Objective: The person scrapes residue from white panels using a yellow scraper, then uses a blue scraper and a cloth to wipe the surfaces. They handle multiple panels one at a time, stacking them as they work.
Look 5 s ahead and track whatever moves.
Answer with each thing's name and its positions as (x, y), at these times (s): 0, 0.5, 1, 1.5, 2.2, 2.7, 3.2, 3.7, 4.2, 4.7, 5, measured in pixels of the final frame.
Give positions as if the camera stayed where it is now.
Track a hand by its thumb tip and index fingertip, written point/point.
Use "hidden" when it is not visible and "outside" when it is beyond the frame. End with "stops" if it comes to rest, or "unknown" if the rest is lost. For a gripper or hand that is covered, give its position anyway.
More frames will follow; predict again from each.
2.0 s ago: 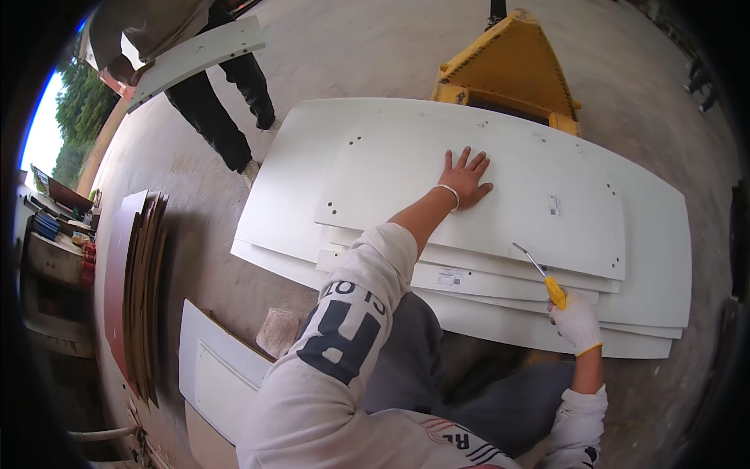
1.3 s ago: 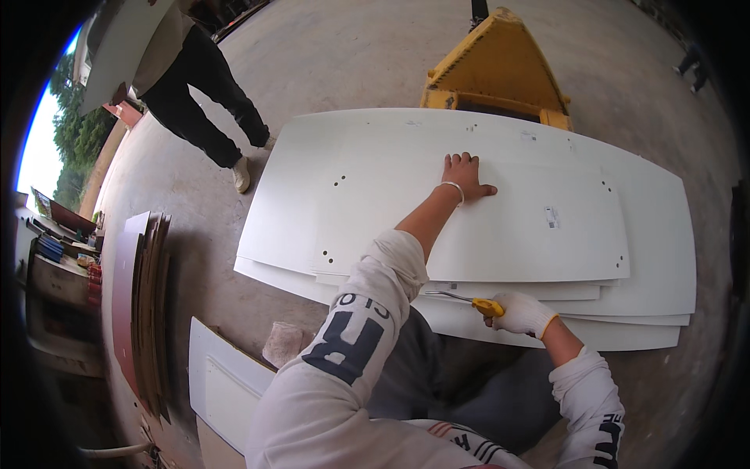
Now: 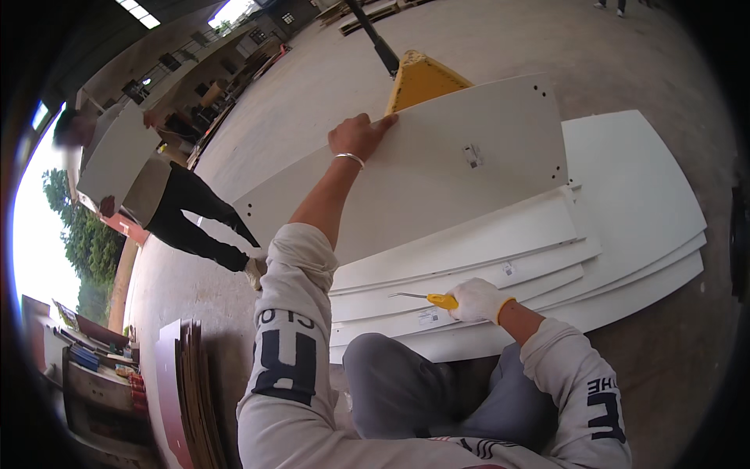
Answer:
white panel with drilled corner holes and a label: (408, 176) (442, 172) (452, 175) (456, 207) (413, 165) (423, 187) (437, 199) (428, 202) (439, 161) (418, 94) (397, 100)
yellow air blow gun with metal nozzle and hose: (442, 301) (468, 286) (495, 296) (540, 285) (539, 279) (523, 273) (561, 273) (539, 286) stops
left hand: (397, 121)/(372, 137) (408, 142)/(380, 149) (417, 145)/(382, 149) (438, 171)/(402, 173) (377, 109)/(332, 121) (410, 132)/(365, 131) (428, 158)/(394, 159) (438, 152)/(408, 154) (474, 110)/(432, 114) (319, 84)/(336, 114) (295, 75)/(310, 111)
right hand: (451, 313)/(450, 303) (487, 302)/(482, 299) (517, 315)/(516, 317) (555, 307)/(555, 309) (552, 293)/(555, 292) (537, 288)/(544, 287) (569, 294)/(572, 298) (541, 305)/(551, 305) (549, 310)/(555, 311) stops

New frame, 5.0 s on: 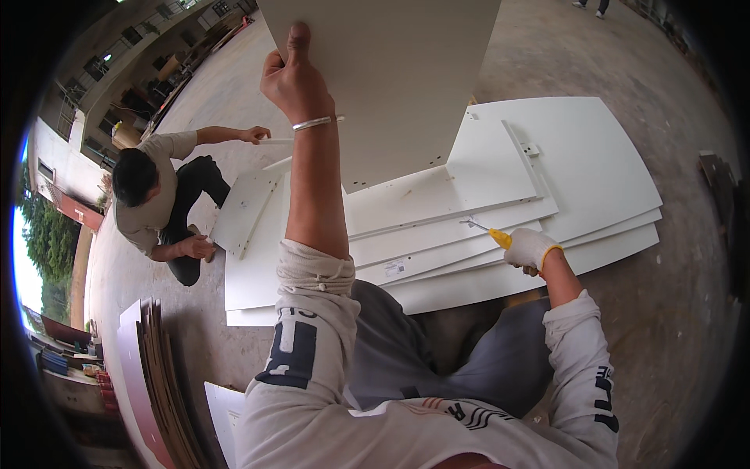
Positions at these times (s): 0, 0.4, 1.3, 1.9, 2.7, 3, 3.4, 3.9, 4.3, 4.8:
white panel with drilled corner holes and a label: (387, 53) (386, 55) (355, 58) (406, 84) (397, 145) (406, 159) (410, 188) stops
yellow air blow gun with metal nozzle and hose: (500, 238) (469, 243) (493, 229) (521, 220) (489, 254) (555, 221) (604, 227) (604, 222) (590, 213) (555, 199)
left hand: (297, 25)/(303, 58) (302, 34)/(307, 61) (274, 36)/(279, 64) (411, 35)/(374, 37) (419, 99)/(399, 94) (422, 109)/(405, 107) (426, 135)/(411, 131) (427, 135)/(414, 134) (422, 151)/(412, 140) (355, 198)/(346, 185)
right hand: (514, 259)/(517, 262) (490, 253)/(495, 253) (509, 246)/(511, 247) (519, 239)/(531, 247) (493, 269)/(503, 268) (552, 237)/(558, 243) (600, 240)/(601, 245) (599, 239)/(599, 240) (587, 230)/(588, 231) (554, 216)/(555, 216)

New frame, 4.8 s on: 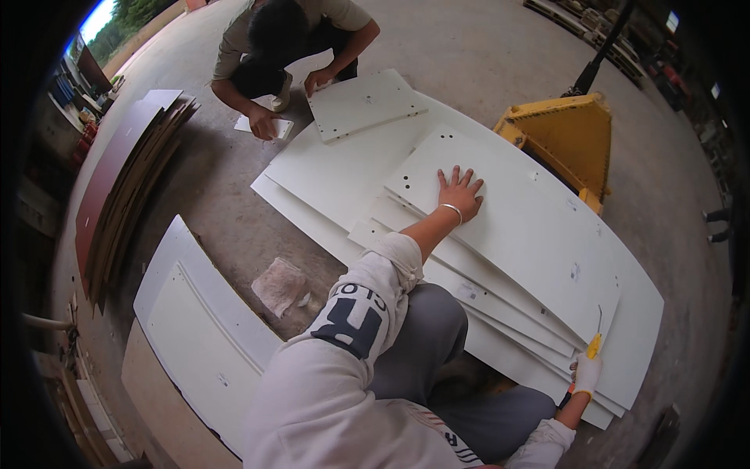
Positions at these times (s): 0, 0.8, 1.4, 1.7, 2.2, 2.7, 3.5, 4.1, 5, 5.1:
yellow air blow gun with metal nozzle and hose: (594, 346) (580, 369) (564, 410) (557, 435) (561, 358) (588, 402) outside hidden hidden hidden
left hand: (480, 199)/(480, 181) (421, 179)/(411, 160) (417, 174)/(408, 155) (418, 176)/(408, 156) (438, 186)/(433, 166) (494, 270)/(523, 258) (506, 264)/(531, 250) (490, 257)/(521, 248) (495, 266)/(517, 252) (503, 279)/(522, 263)
right hand: (583, 356)/(583, 356) (573, 377)/(571, 383) (552, 414)/(547, 422) (544, 439)/(543, 443) (551, 368)/(557, 371) (574, 406)/(573, 406) outside (516, 438)/(530, 430) (566, 384)/(579, 369) (566, 377)/(577, 357)

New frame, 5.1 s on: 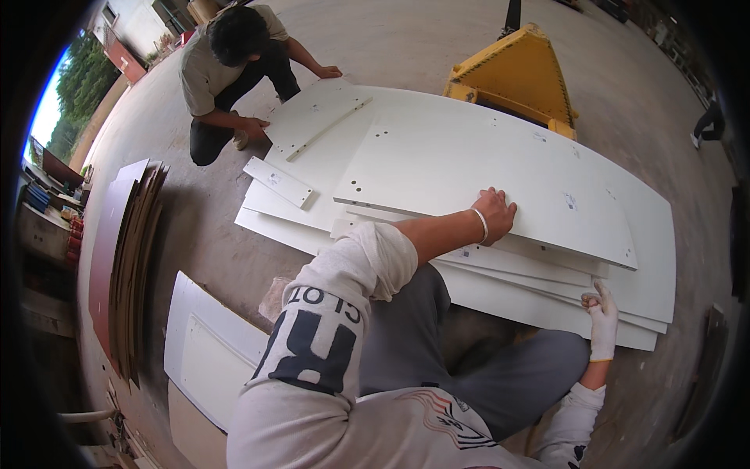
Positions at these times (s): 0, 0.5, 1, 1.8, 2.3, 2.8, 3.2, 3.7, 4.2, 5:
white panel with drilled corner holes and a label: (498, 188) (497, 202) (482, 152) (498, 191) (483, 190) stops
left hand: (490, 228)/(504, 205) (505, 203)/(513, 195) (505, 90)/(491, 93) (472, 235)/(489, 206) (469, 228)/(491, 214) (451, 252)/(463, 230) (391, 313)/(396, 301) (407, 308)/(412, 305) (406, 313)/(409, 309) (404, 210)/(410, 222)
right hand: (591, 305)/(595, 281) (512, 295)/(504, 277) (503, 289)/(500, 275) (512, 283)/(508, 270) (509, 296)/(503, 281) (524, 276)/(516, 263) (517, 236)/(510, 240) (522, 231)/(514, 235) (524, 250)/(517, 222) (510, 301)/(506, 277)

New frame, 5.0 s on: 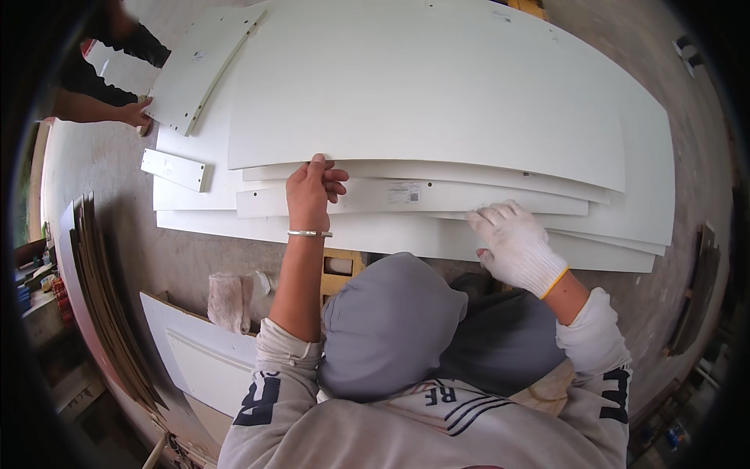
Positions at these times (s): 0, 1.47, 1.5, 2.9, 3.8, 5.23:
left hand: (318, 153)/(333, 164) (403, 181)/(406, 159) (396, 189)/(399, 168) (476, 246)/(468, 244) (428, 273)/(414, 271) (665, 405)/(663, 405)
right hand: (488, 250)/(478, 216) (596, 282)/(609, 264) (586, 295)/(597, 279) (522, 351)/(522, 347) outside outside/(570, 468)

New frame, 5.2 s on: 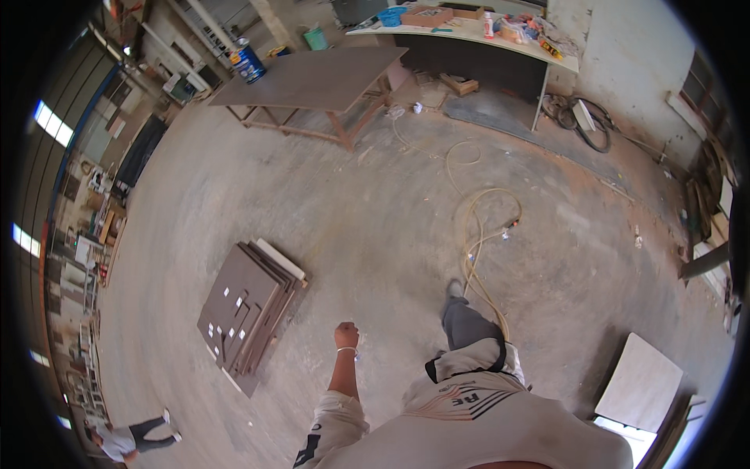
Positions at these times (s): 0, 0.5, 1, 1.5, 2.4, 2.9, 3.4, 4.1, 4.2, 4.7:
teal T-shaped scraper: (442, 29) (442, 29) (442, 29) (442, 29) (453, 31) (453, 18) (446, 59) (471, 173) (472, 206) (478, 334)
small flat metal blade: hidden hidden (406, 119) (420, 70) (454, 26) (454, 26) hidden hidden hidden hidden
left hand: (352, 323)/(356, 323) (403, 220)/(405, 220) (412, 133)/(414, 135) (420, 86)/(423, 88) (454, 46)/(451, 44) (453, 41)/(459, 38) (455, 73)/(466, 73) (474, 179)/(477, 175) (496, 203)/(498, 198) (581, 214)/(580, 210)
right hand: (533, 379)/(530, 384) (439, 208)/(434, 207) (421, 140)/(419, 144) outside outside (461, 6)/outside (433, 85)/(445, 87) (447, 184)/(448, 195) (446, 211)/(445, 224) (456, 317)/(449, 324)

